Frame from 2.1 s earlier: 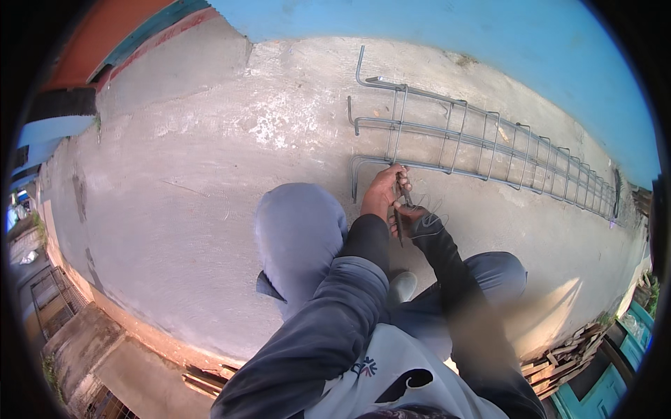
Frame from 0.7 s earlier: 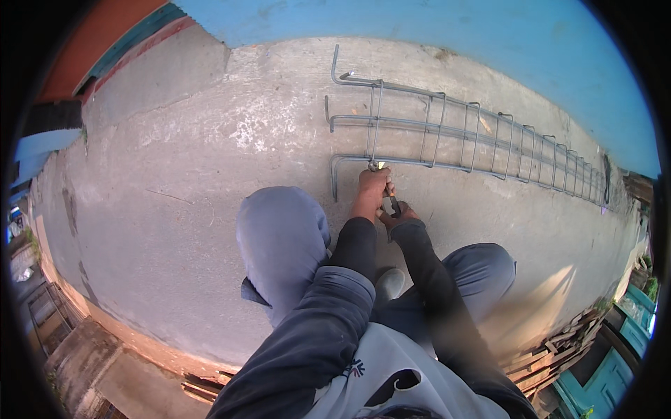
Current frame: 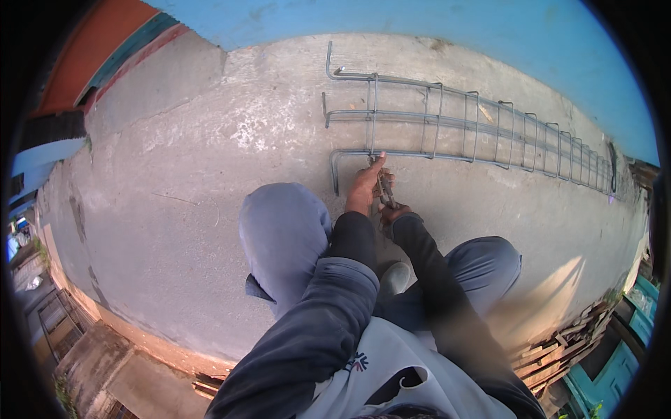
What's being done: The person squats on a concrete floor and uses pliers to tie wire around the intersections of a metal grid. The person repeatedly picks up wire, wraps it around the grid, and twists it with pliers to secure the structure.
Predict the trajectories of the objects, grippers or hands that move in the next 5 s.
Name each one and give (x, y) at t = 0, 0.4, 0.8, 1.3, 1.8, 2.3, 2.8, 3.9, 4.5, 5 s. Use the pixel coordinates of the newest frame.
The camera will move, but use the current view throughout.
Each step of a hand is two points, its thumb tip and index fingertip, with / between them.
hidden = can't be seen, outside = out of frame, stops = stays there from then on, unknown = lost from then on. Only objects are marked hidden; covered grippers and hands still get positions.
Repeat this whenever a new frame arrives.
left hand: (386, 157)/(384, 170) (338, 153)/(332, 162) (340, 152)/(338, 164) (339, 152)/(338, 163) (338, 151)/(340, 163) (338, 152)/(343, 164) (356, 147)/(351, 161) (388, 161)/(374, 169) (386, 159)/(390, 166) (377, 159)/(381, 167)
right hand: (380, 205)/(383, 211) (378, 203)/(383, 210) (380, 201)/(388, 206) (376, 199)/(374, 211) (374, 202)/(376, 206) (384, 196)/(395, 194) (394, 188)/(376, 203) (381, 214)/(393, 220) (385, 209)/(381, 221) (387, 207)/(374, 223)

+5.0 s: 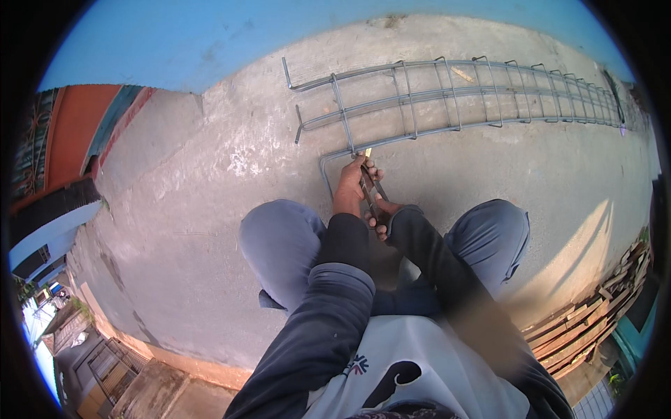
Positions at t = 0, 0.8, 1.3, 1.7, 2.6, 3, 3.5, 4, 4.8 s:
long-handled metal pliers: (372, 191) (373, 188) (371, 190) (371, 184) (384, 150) (407, 84) (442, 78) (596, 89) (376, 160)
bunch of thin tie wire: hidden hidden hidden hidden (359, 198) (377, 199) (374, 203) (374, 202) (364, 193)
right hand: (377, 199)/(369, 218) (363, 204)/(371, 217) (364, 204)/(366, 227) (379, 186)/(376, 205) (387, 148)/(394, 156) (398, 102)/(397, 102) (437, 97)/(430, 75) (605, 112)/(600, 108) (386, 172)/(382, 165)

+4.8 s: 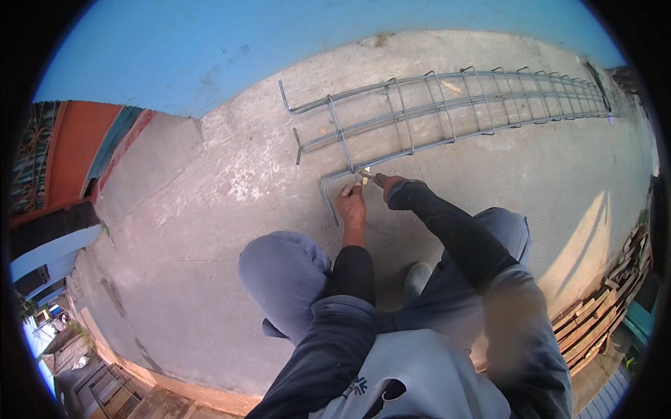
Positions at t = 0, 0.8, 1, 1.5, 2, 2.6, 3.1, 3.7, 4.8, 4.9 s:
long-handled metal pliers: (376, 179) (372, 188) (371, 189) (369, 197) (366, 197) (369, 223) (375, 208) (364, 192) (379, 197) (380, 196)
left hand: (360, 183)/(362, 184) (361, 183)/(361, 187) (358, 184)/(358, 188) (359, 181)/(354, 186) (356, 182)/(351, 186) (362, 179)/(352, 181) (365, 177)/(363, 189) (345, 170)/(355, 187) (396, 195)/(380, 206) (392, 196)/(378, 206)
right hand: (387, 190)/(383, 183) (379, 210)/(380, 191) (383, 204)/(383, 189) (363, 212)/(367, 212) (360, 209)/(363, 212) (354, 211)/(352, 217) (360, 213)/(366, 216) (368, 203)/(372, 199) (387, 213)/(388, 211) (387, 212)/(389, 211)

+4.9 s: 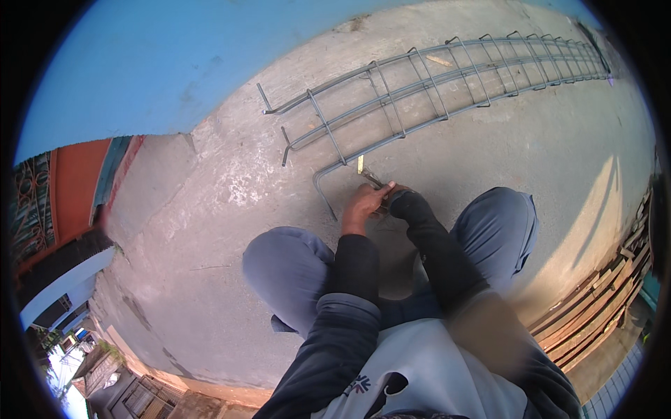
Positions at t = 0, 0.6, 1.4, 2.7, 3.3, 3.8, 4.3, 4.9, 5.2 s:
long-handled metal pliers: (375, 183) (398, 190) (391, 191) stops
bunch of thin tie wire: hidden (369, 204) (360, 113) (351, 89) (373, 99) (410, 99) (521, 106) (377, 129) (382, 125)
left hand: (386, 183)/(374, 194) (365, 184)/(367, 189) (322, 107)/(334, 121) (353, 108)/(353, 111) (371, 127)/(379, 124) (391, 147)/(395, 151) (357, 92)/(354, 77) (327, 72)/(332, 79) (273, 75)/(268, 70)
right hand: (385, 198)/(388, 196) (358, 170)/(362, 171) (375, 128)/(376, 128) (352, 73)/(342, 77) (376, 61)/(362, 68) (432, 41)/(418, 44) (564, 77)/(556, 71) (346, 89)/(338, 99) (364, 88)/(359, 95)

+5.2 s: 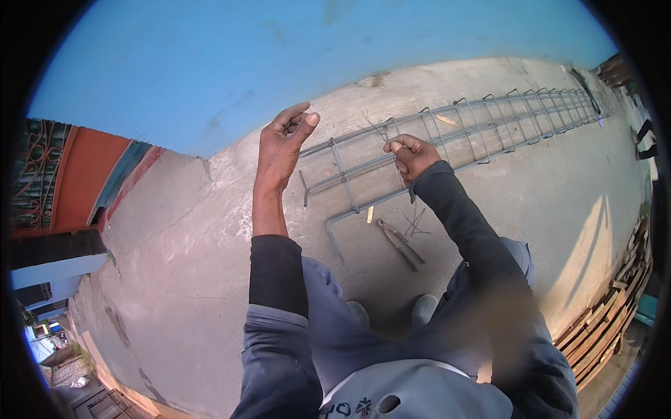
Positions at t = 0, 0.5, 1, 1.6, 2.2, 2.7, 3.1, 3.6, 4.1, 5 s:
long-handled metal pliers: (397, 241) (397, 241) (397, 241) (391, 240) (375, 239) (380, 147) (357, 124) (354, 125) (361, 129) (364, 134)
bunch of thin tie wire: (405, 178) (374, 181) (284, 164) (260, 184) (274, 171) (298, 171) (301, 182) (302, 178) (308, 183) (300, 182)
left hand: (323, 118)/(315, 113) (362, 132)/(367, 133) (277, 111)/(290, 116) (272, 123)/(275, 132) (289, 131)/(285, 139) (308, 138)/(309, 149) (309, 145)/(311, 151) (312, 145)/(313, 152) (318, 146)/(318, 151) (311, 145)/(308, 153)
right hand: (393, 144)/(387, 149) (373, 146)/(367, 151) (380, 193)/(385, 192) (396, 250)/(397, 237) (375, 243)/(378, 235) (406, 156)/(388, 141) (374, 123)/(355, 118) (370, 118)/(370, 115) (378, 125)/(378, 121) (384, 137)/(372, 127)

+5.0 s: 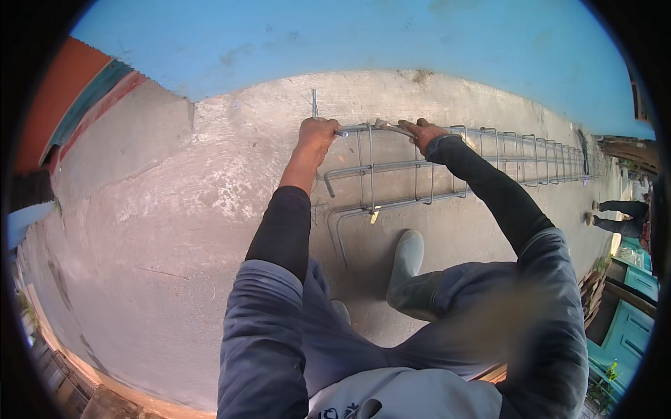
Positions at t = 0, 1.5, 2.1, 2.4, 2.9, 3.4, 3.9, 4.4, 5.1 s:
long-handled metal pliers: (398, 129) (394, 128) (392, 133) (395, 136) (408, 133) (402, 164) (386, 209) stops
bunch of thin tie wire: (317, 162) (315, 167) (317, 170) (323, 170) (317, 176) stops
right hand: (416, 139)/(406, 124) (410, 135)/(410, 129) (402, 152)/(407, 147) (404, 152)/(404, 142) (416, 135)/(410, 125) (400, 167)/(398, 169) (379, 129)/(379, 127) (370, 125)/(370, 123) (358, 121)/(357, 121)

